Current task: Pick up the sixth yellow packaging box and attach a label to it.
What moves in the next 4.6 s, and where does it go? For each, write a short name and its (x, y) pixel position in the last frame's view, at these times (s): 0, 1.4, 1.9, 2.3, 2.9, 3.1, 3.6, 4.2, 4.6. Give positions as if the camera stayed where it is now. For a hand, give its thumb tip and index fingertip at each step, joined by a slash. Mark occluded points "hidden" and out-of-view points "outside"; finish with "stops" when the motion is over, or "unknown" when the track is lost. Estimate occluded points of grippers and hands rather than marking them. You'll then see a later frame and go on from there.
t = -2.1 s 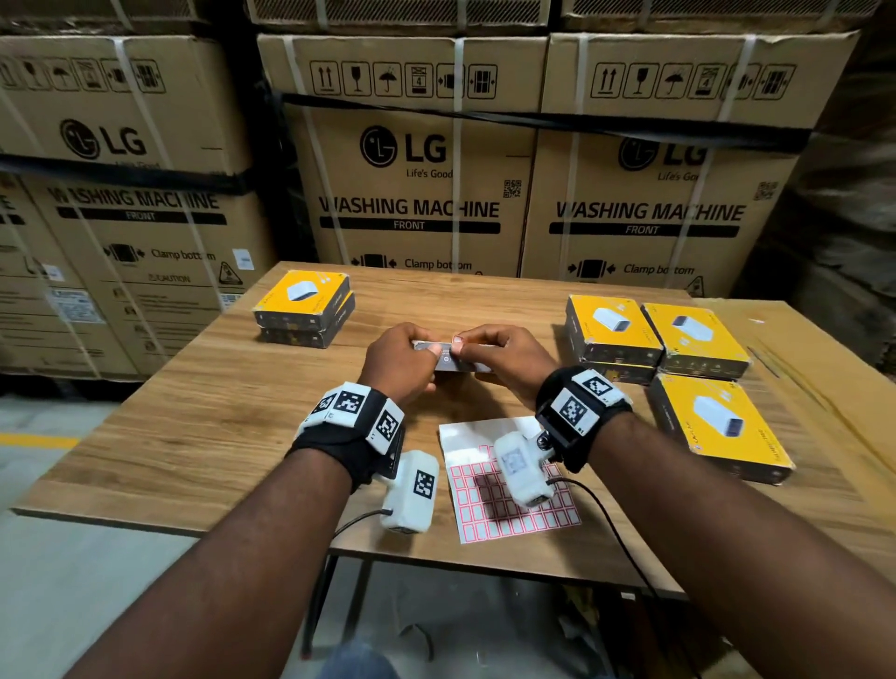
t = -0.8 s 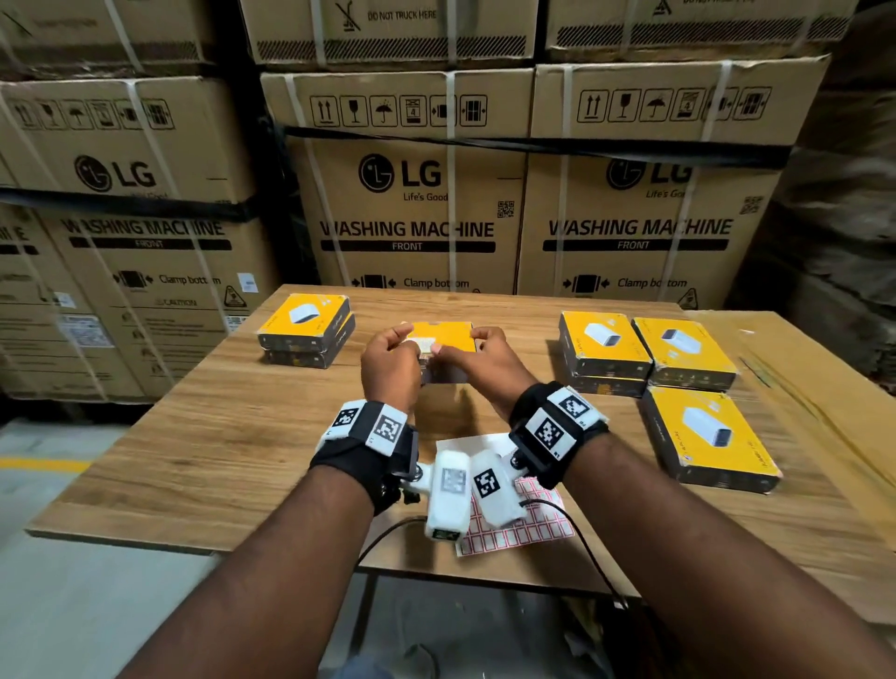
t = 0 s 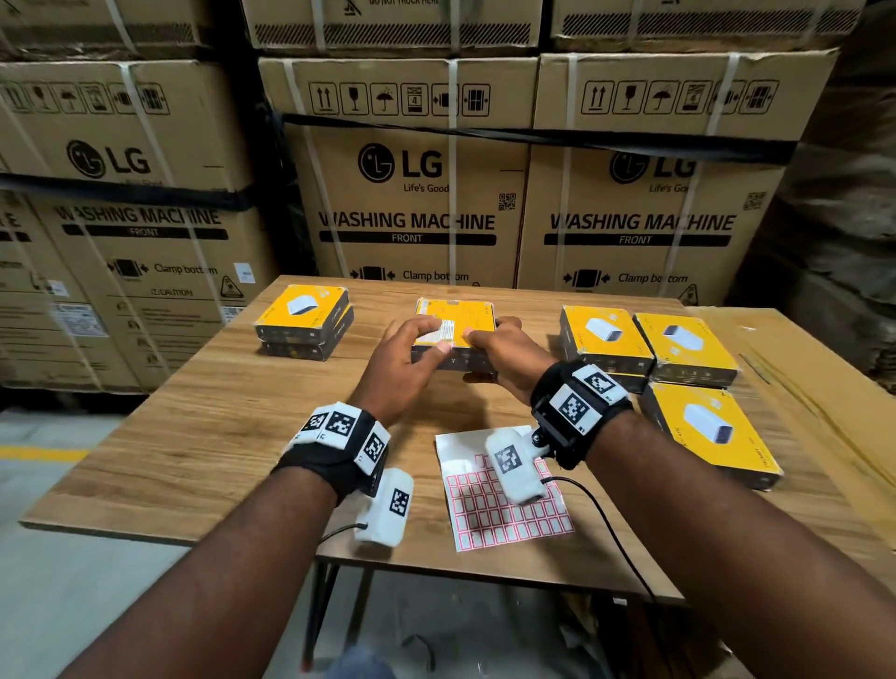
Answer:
yellow packaging box: (456, 326) (451, 331) (448, 328) (467, 344) (540, 376) (579, 383) (707, 403) (706, 406) (687, 404)
left hand: (444, 342)/(440, 324) (431, 347)/(431, 328) (410, 344)/(428, 325) (440, 377)/(443, 329) (521, 384)/(502, 358) (556, 376)/(534, 371) (712, 401)/(689, 408) (727, 442)/(699, 403) (644, 420)/(608, 371)
right hand: (462, 332)/(481, 326) (453, 367)/(465, 327) (452, 371)/(473, 318) (491, 361)/(491, 323) (572, 329)/(584, 333) (594, 383)/(622, 355) (727, 461)/(739, 389) (733, 463)/(742, 399) (701, 441)/(698, 370)

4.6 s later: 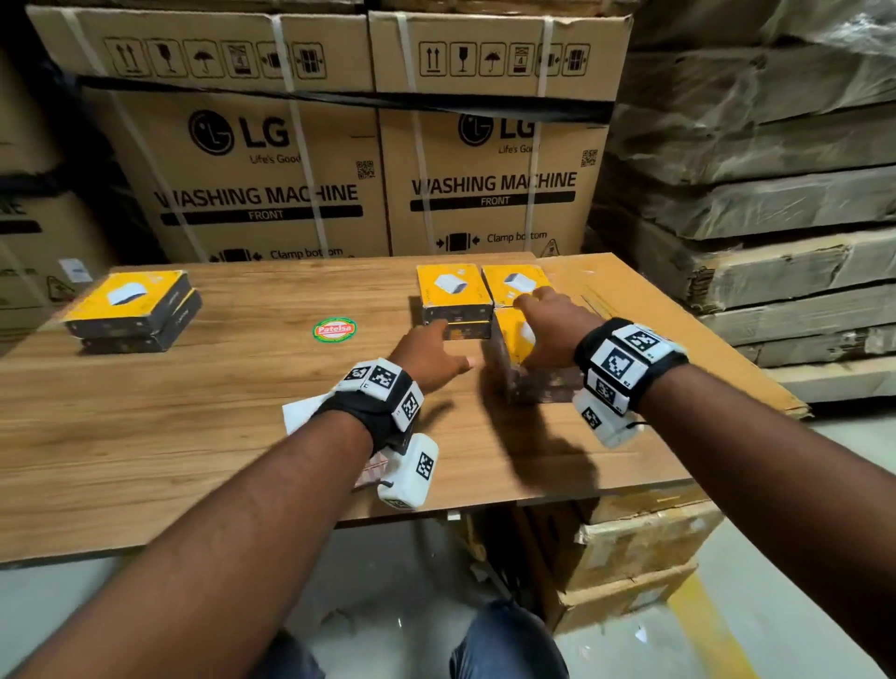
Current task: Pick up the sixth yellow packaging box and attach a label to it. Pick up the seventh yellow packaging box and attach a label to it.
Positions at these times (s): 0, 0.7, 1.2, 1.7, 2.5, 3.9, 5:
yellow packaging box: (519, 340) (536, 326) stops
yellow packaging box: (129, 300) (129, 300) (134, 293) (138, 272) (276, 252) (306, 322) (301, 320)
sheet of red-bordered labels: (319, 431) (319, 431) (319, 431) (319, 431) (319, 431) (319, 431) (311, 364)
left hand: (474, 357)/(447, 319) (203, 332)/(170, 308) (137, 340)/(91, 303) (116, 306)/(105, 262) (261, 239)/(249, 254) (293, 370)/(274, 354) (298, 372)/(299, 365)
right hand: (522, 368)/(520, 307) (241, 338)/(249, 309) (144, 345)/(154, 304) (177, 292)/(177, 261) (280, 204)/(304, 209) (331, 373)/(351, 352) (322, 372)/(324, 360)

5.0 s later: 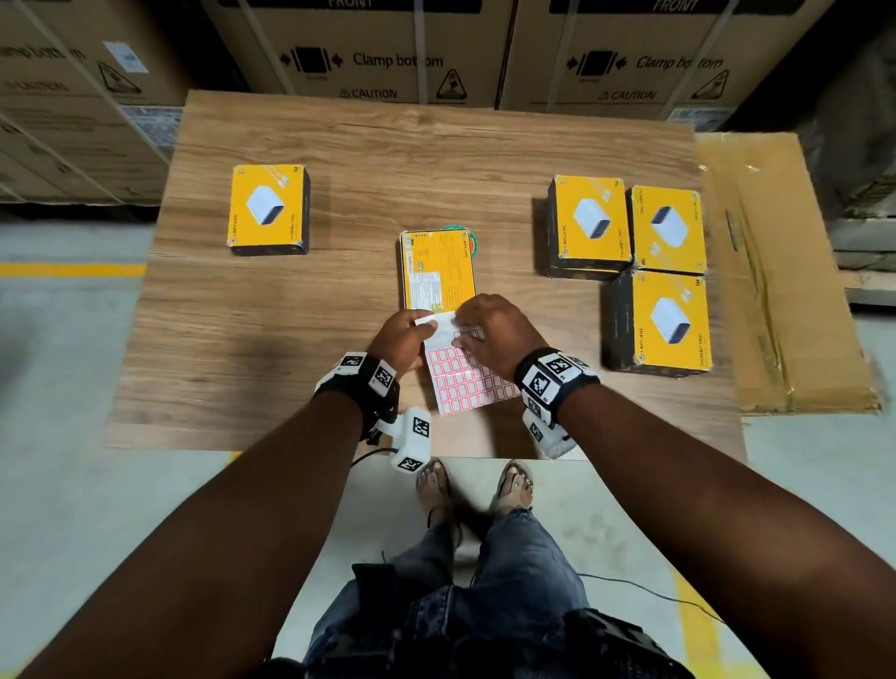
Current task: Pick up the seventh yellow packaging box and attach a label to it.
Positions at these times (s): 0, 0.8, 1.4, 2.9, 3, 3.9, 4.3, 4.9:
yellow packaging box: (437, 270) (437, 270) (438, 255) (405, 263) (406, 263) (406, 268) stops
sheet of red-bordered labels: (466, 367) (438, 375) stops
small red-bordered label: hidden (465, 309) (457, 267) (433, 340) (434, 342) hidden hidden hidden
left hand: (434, 325)/(435, 318) (398, 329)/(404, 322) (435, 303)/(421, 264) (387, 281)/(382, 261) (389, 281)/(384, 261) (388, 289)/(383, 267) (386, 289)/(382, 269) (383, 292)/(377, 271)
right hand: (459, 337)/(458, 318) (464, 313)/(464, 309) (449, 294)/(459, 265) (448, 343)/(434, 340) (448, 344)/(433, 342) (439, 346)/(431, 336) (445, 349)/(436, 342) (447, 347)/(436, 337)

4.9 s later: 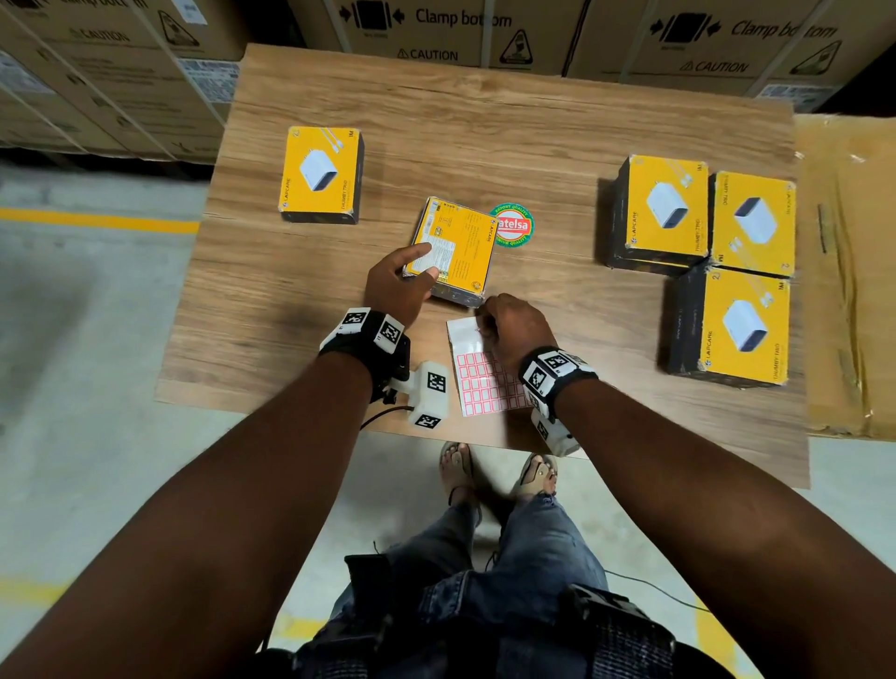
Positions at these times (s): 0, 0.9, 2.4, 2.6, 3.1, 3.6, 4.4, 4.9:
small red-bordered label: hidden hidden (476, 324) (477, 325) (482, 308) (472, 275) (458, 236) (458, 231)
left hand: (433, 269)/(428, 247) (431, 277)/(428, 255) (472, 351)/(479, 334) (469, 351)/(478, 338) (448, 311)/(457, 309) (435, 295)/(429, 252) (440, 234)/(451, 232) (443, 227)/(453, 227)
right hand: (493, 332)/(483, 321) (493, 333)/(485, 323) (488, 319)/(482, 323) (484, 318)/(481, 321) (484, 309)/(487, 308) (477, 297)/(473, 277) (478, 235)/(468, 242) (469, 233)/(466, 232)

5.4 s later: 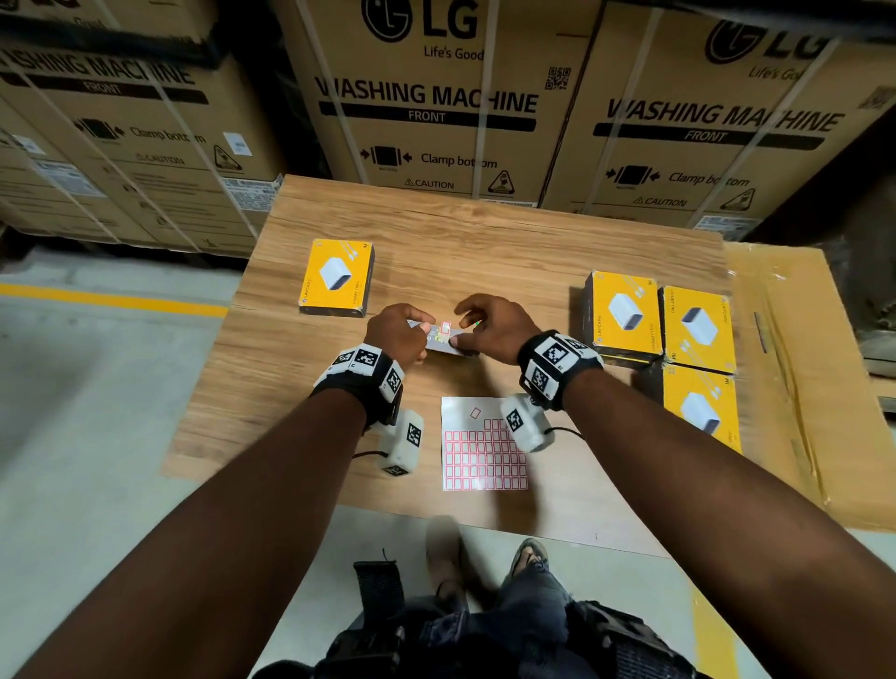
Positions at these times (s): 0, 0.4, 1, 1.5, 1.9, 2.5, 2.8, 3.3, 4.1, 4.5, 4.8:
yellow packaging box: (447, 337) (456, 342) (453, 350) (462, 361) (477, 331) (484, 307) (479, 289) (484, 287) (495, 294) (491, 292) (481, 302)
small red-bordered label: (445, 330) (457, 336) (456, 342) (461, 358) hidden hidden hidden hidden hidden hidden hidden
left hand: (429, 320)/(434, 324) (457, 319)/(438, 326) (447, 328)/(439, 335) (444, 340)/(441, 347) (455, 328)/(460, 326) (459, 323)/(453, 300) (478, 323)/(461, 306) (453, 313)/(458, 299) (467, 335)/(460, 292) (473, 312)/(447, 304) (462, 295)/(427, 280)
right hand: (451, 340)/(455, 314) (462, 337)/(462, 333) (461, 343)/(463, 341) (471, 365)/(474, 358) (480, 348)/(483, 342) (498, 321)/(512, 316) (498, 311)/(519, 297) (491, 318)/(524, 296) (488, 337)/(528, 301) (487, 320)/(525, 298) (517, 313)/(521, 291)

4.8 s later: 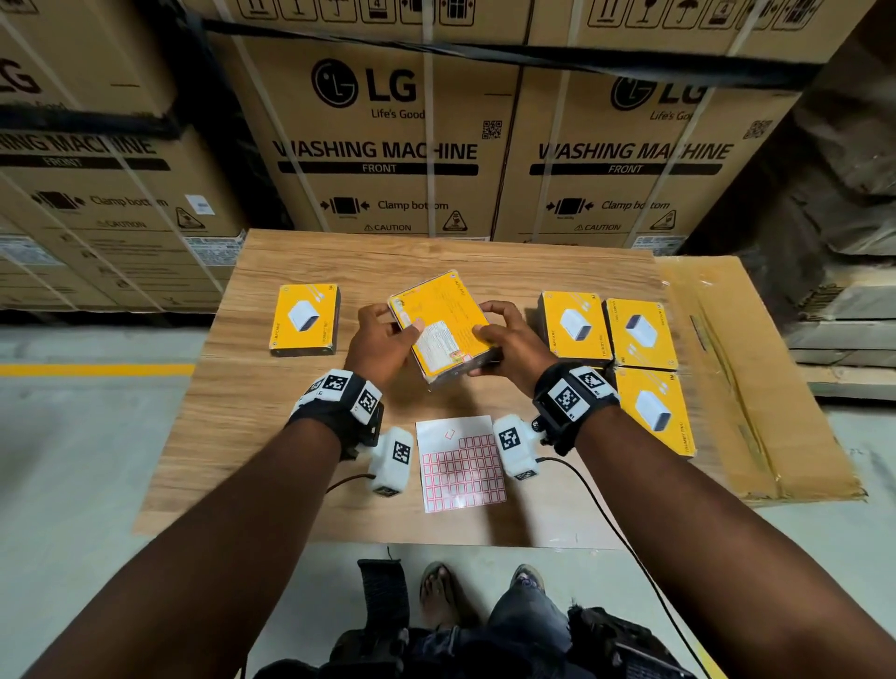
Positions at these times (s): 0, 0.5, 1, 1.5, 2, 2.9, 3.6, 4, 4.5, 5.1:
yellow packaging box: (442, 326) (438, 363) (424, 361) (428, 358) (430, 359) (431, 360) (431, 360) (431, 360) (431, 360) (428, 353)
small red-bordered label: (449, 434) (449, 434) (449, 434) (449, 434) (449, 434) hidden hidden (460, 429) (461, 413) (447, 378)
left hand: (423, 321)/(391, 311) (412, 332)/(405, 337) (405, 375)/(408, 371) (413, 375)/(403, 368) (405, 396)/(398, 378) (441, 422)/(437, 420) (439, 426)/(437, 418) (438, 421)/(437, 412) (404, 415)/(410, 407) (430, 395)/(417, 361)
right hand: (475, 332)/(477, 312) (473, 340)/(473, 345) (442, 379)/(454, 361) (452, 397)/(453, 366) (463, 404)/(456, 384) (456, 438)/(459, 423) (463, 429)/(459, 432) (464, 430)/(463, 432) (464, 411)/(468, 416) (449, 378)/(455, 383)

